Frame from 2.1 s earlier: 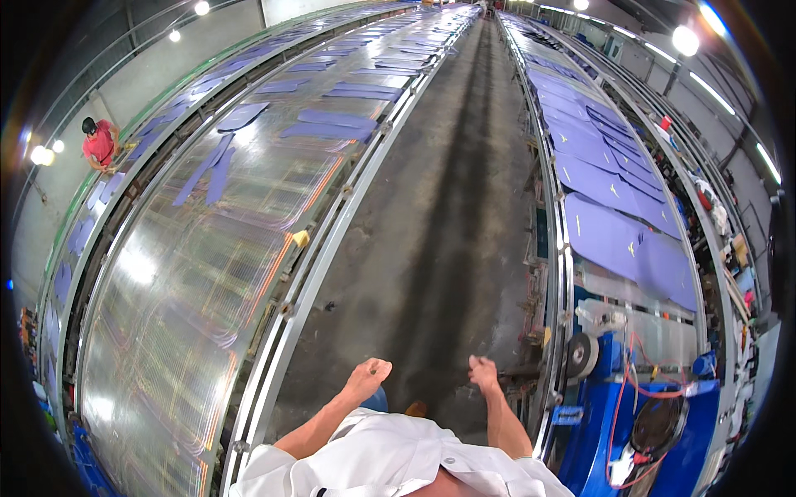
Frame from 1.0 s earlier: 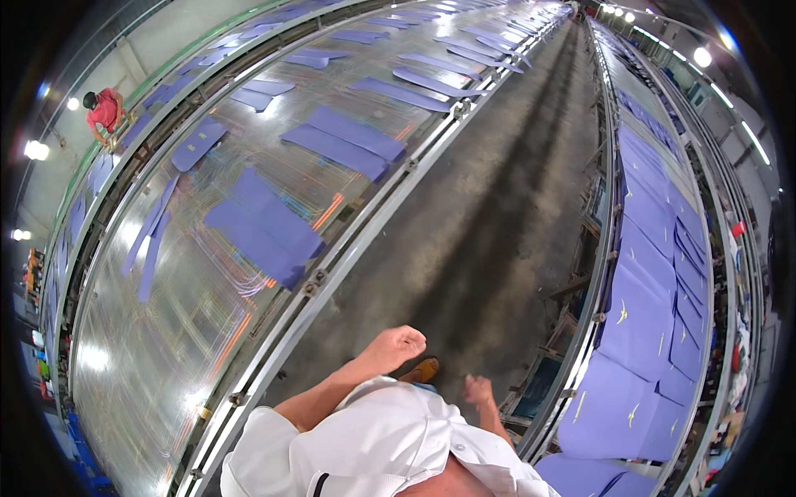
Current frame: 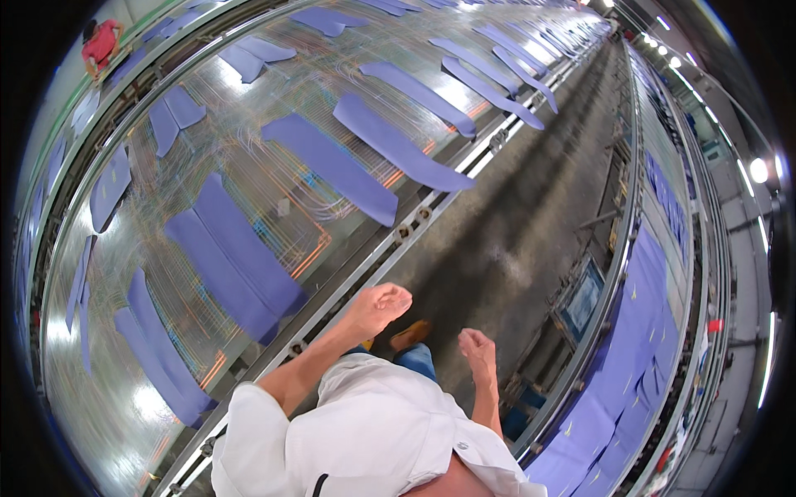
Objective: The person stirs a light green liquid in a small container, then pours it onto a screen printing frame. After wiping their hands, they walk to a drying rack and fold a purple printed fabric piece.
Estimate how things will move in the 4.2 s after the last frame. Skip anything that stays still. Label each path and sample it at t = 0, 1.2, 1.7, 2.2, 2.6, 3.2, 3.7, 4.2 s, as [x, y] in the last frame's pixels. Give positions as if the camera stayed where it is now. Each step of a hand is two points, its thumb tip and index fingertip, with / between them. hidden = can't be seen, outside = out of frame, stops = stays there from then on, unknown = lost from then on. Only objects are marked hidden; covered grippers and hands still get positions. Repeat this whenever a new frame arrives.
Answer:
long purple fabric strip: [396, 147] [395, 165] [387, 165] [377, 157] [364, 165] stops
left hand: [409, 302]/[410, 298] [419, 186]/[409, 200] [427, 186]/[421, 201] [415, 182]/[418, 186] [401, 203]/[405, 206] [401, 210]/[409, 214] stops
right hand: [462, 334]/[461, 333] [352, 115]/[336, 111] [334, 123]/[328, 124] [330, 94]/[326, 95] [304, 115]/[301, 115] stops

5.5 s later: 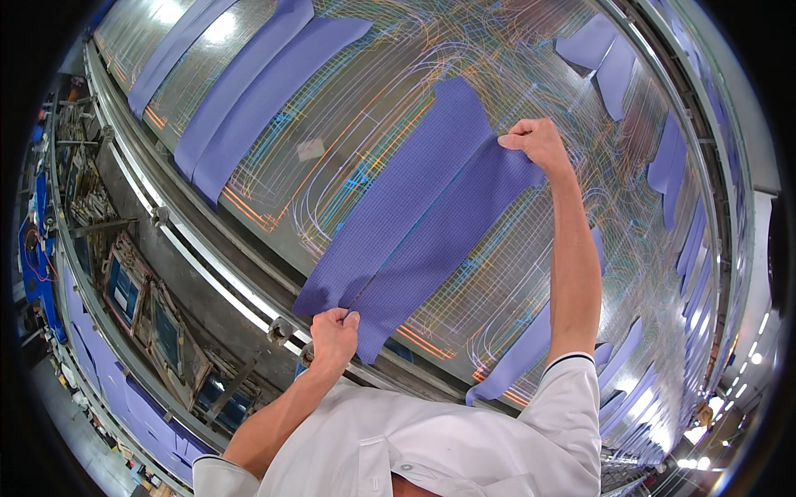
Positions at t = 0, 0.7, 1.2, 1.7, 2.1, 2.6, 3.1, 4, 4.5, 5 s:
long purple fabric strip: [435, 242] [435, 243] [432, 245] [437, 243] [428, 250] [437, 268] [428, 270] [437, 273] [438, 263] [429, 253]
left hand: [354, 314]/[352, 322] [354, 314]/[353, 321] [357, 311]/[353, 320] [354, 310]/[353, 316] [355, 310]/[356, 313] [335, 329]/[327, 312] [353, 319]/[345, 309] [395, 317]/[381, 333] [381, 323]/[367, 339] [367, 303]/[358, 314]
right hand: [503, 143]/[511, 142] [503, 142]/[510, 141] [504, 138]/[519, 128] [373, 267]/[372, 206] [411, 195]/[416, 149] [348, 296]/[341, 256] [416, 302]/[419, 285] [470, 260]/[477, 242] [464, 269]/[466, 242] [449, 269]/[458, 243]

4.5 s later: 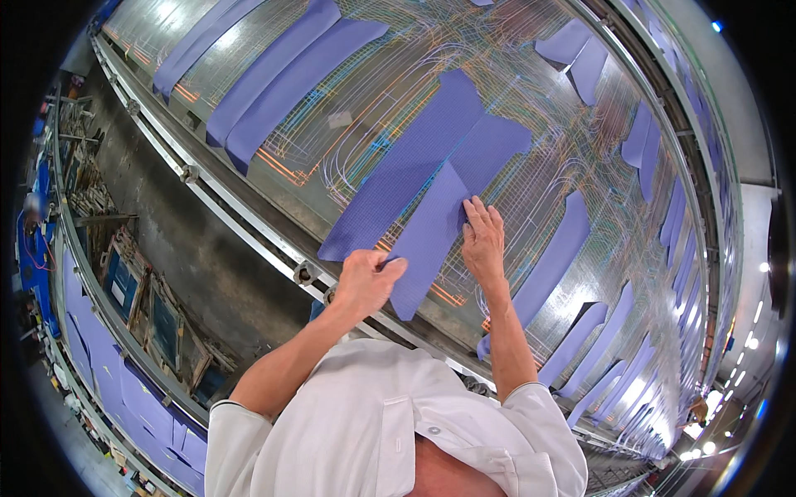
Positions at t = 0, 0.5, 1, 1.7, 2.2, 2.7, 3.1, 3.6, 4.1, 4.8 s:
left hand: [401, 262]/[387, 281] [382, 260]/[373, 273] [381, 260]/[372, 272] [383, 265]/[372, 273] [375, 293]/[371, 275] [359, 265]/[358, 255] [364, 263]/[358, 230] [365, 260]/[354, 234] [372, 271]/[367, 245] [503, 374]/[506, 363]
right hand: [467, 227]/[468, 203] [454, 227]/[461, 204] [436, 191]/[467, 164] [393, 244]/[409, 203] [381, 273]/[375, 239] [378, 305]/[392, 286] [378, 240]/[385, 204] [371, 254]/[368, 222] [473, 136]/[489, 114] [592, 300]/[597, 285]

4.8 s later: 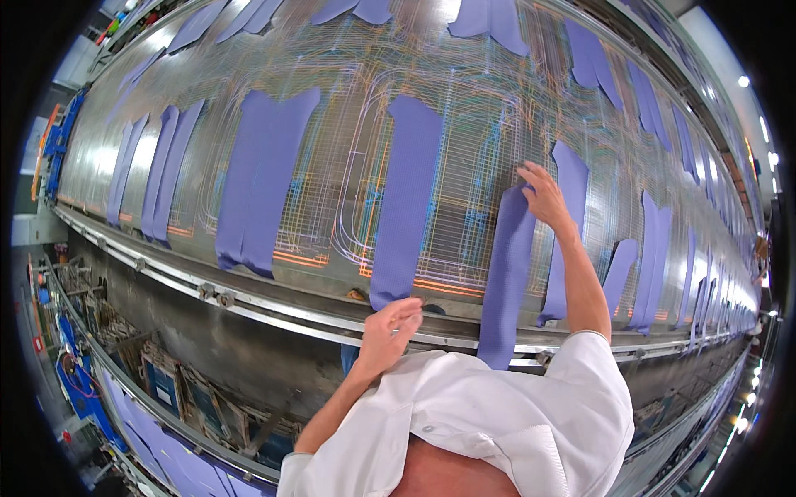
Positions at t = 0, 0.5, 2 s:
long purple fabric strip: [505, 276] [507, 284] [537, 283]
left hand: [416, 318]/[419, 303] [483, 310]/[476, 305] [507, 264]/[501, 258]
right hand: [526, 190]/[520, 170] [543, 183]/[544, 177] [579, 160]/[562, 134]

